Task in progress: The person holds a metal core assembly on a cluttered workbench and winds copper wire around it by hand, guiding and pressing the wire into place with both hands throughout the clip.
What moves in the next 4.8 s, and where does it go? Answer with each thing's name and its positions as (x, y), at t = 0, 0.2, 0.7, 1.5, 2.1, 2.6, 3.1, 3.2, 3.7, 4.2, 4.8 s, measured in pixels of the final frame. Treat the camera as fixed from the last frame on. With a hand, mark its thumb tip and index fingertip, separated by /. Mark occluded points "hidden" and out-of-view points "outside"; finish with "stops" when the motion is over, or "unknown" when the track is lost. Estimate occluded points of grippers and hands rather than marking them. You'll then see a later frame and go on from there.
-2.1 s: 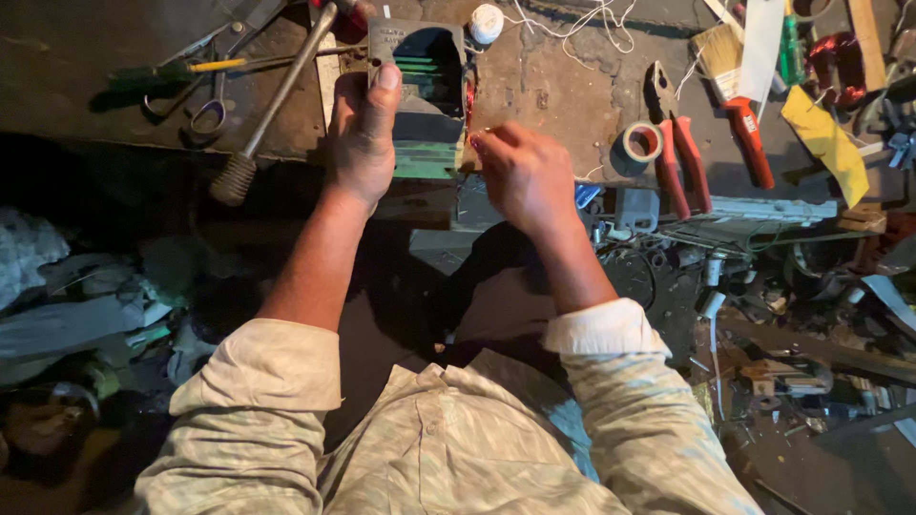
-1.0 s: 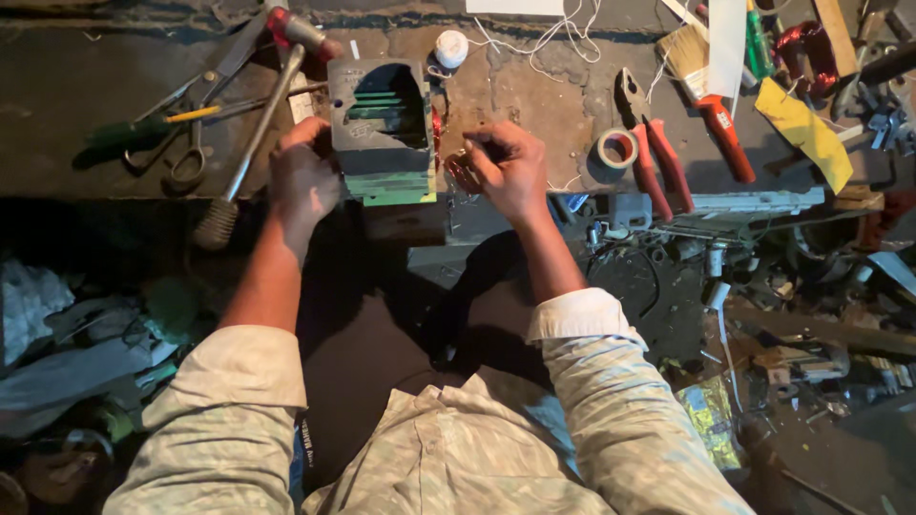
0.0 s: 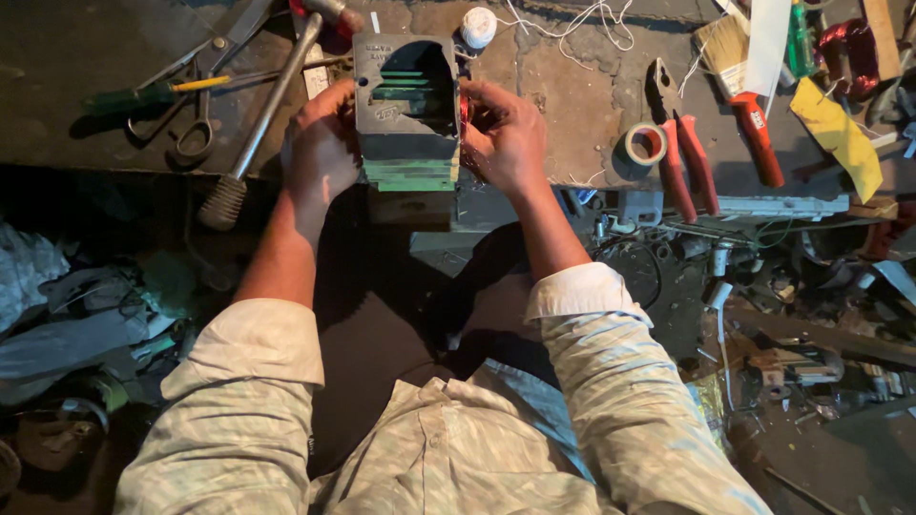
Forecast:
left hand: (365, 116)/(369, 89) (367, 122)/(371, 106) (366, 126)/(372, 107) (372, 114)/(375, 103) (372, 105)/(375, 100) (375, 126)/(379, 105) (372, 107)/(361, 31) (414, 133)/(408, 54) (421, 149)/(418, 68) (329, 91)/(335, 69) (385, 118)/(392, 80)
right hand: (452, 118)/(465, 90) (455, 118)/(467, 94) (454, 114)/(466, 102) (466, 111)/(472, 101) (464, 106)/(470, 98) (458, 110)/(469, 97) (469, 146)/(484, 56) (440, 156)/(450, 60) (442, 171)/(443, 75) (515, 93)/(523, 50) (457, 119)/(462, 85)

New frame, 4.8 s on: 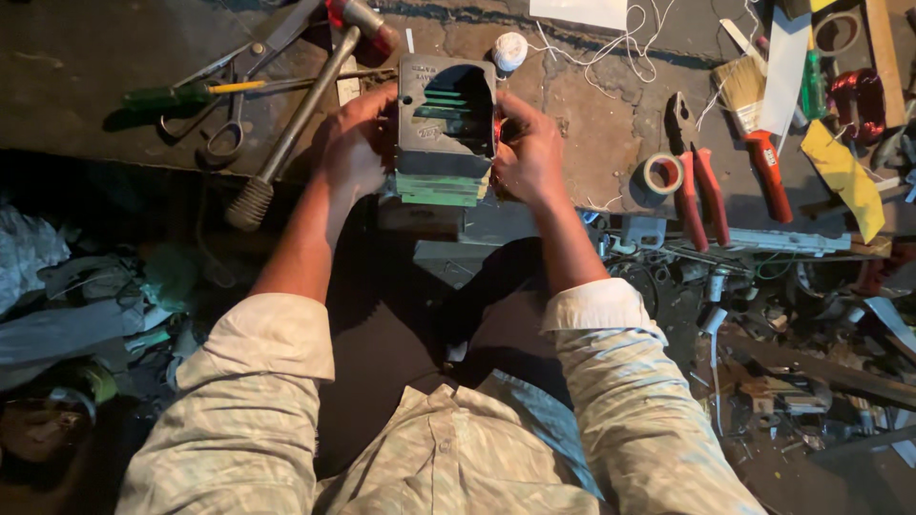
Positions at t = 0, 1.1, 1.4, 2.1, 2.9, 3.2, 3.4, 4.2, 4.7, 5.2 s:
left hand: (407, 129)/(416, 92) (389, 131)/(412, 108) (396, 141)/(400, 103) (379, 128)/(402, 98) (393, 107)/(410, 92) (414, 129)/(424, 100) (419, 129)/(426, 101) (431, 136)/(431, 104) (430, 131)/(428, 99) (426, 122)/(427, 97)
right hand: (478, 134)/(485, 101) (481, 137)/(483, 97) (483, 146)/(478, 114) (490, 140)/(484, 112) (475, 119)/(495, 98) (476, 128)/(495, 110) (486, 126)/(499, 120) (496, 119)/(495, 109) (489, 124)/(497, 106) (487, 128)/(502, 108)

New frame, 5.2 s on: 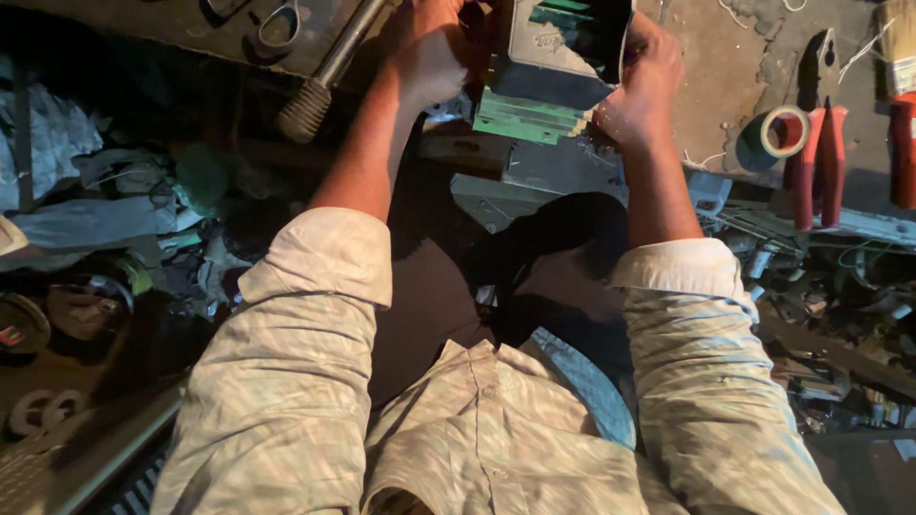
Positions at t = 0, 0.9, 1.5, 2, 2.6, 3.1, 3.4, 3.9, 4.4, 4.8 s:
green and grey metal core assembly with copper windings: (551, 60) (548, 59) (551, 59) (545, 51) (544, 47) (543, 41) (544, 41) stops
left hand: (501, 35)/(508, 2) (502, 22)/(511, 6) (502, 27)/(511, 12) (509, 24)/outside (504, 24)/(515, 4) (511, 17)/(516, 1) (505, 22)/outside (504, 28)/(513, 9) stops
right hand: (572, 51)/(592, 27) (569, 47)/(581, 31) (577, 46)/(591, 36) (578, 38)/(586, 28) (569, 47)/(577, 30) (591, 55)/(581, 27) (573, 58)/(573, 36) (579, 57)/(587, 37) (598, 74)/(592, 31) (597, 74)/(595, 30)

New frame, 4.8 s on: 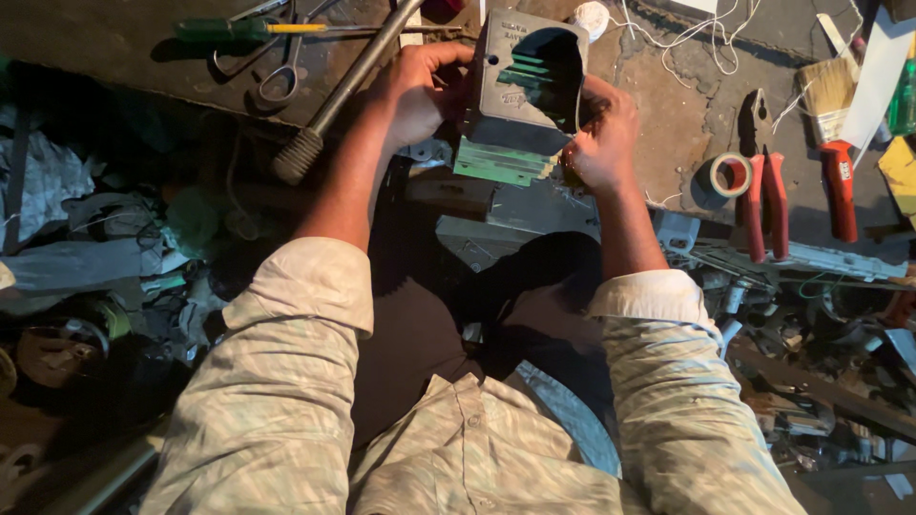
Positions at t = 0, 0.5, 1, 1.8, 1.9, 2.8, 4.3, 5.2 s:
left hand: (483, 87)/(488, 67) (487, 97)/(489, 64) (488, 89)/(499, 47) (479, 109)/(484, 69) (476, 107)/(482, 70) (484, 91)/(477, 74) (484, 85)/(483, 76) (490, 101)/(483, 74)
right hand: (566, 125)/(563, 87) (555, 114)/(558, 89) (549, 109)/(557, 87) stops

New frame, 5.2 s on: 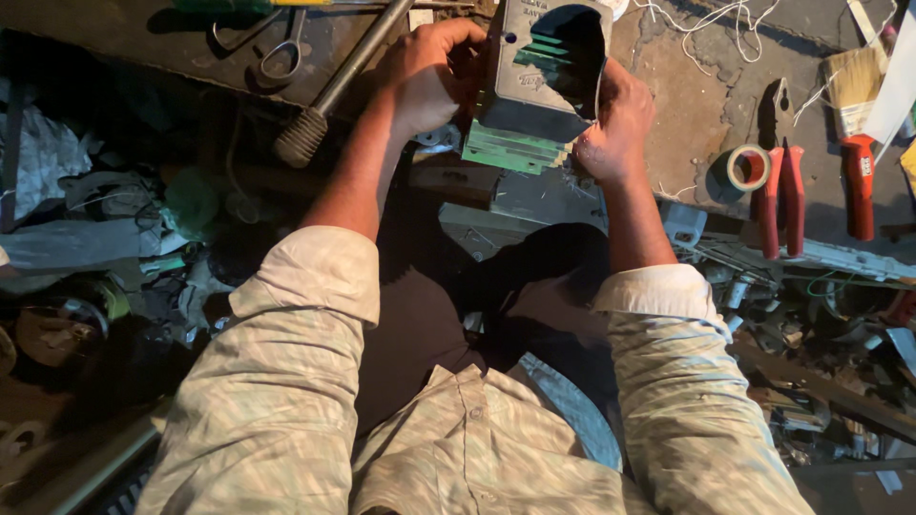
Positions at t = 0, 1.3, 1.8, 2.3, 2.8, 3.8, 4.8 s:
left hand: (499, 85)/(493, 56) (501, 78)/(497, 40) (502, 59)/(512, 38) (502, 80)/(506, 43) (496, 80)/(499, 42) (500, 79)/(505, 45) (503, 70)/(501, 45)

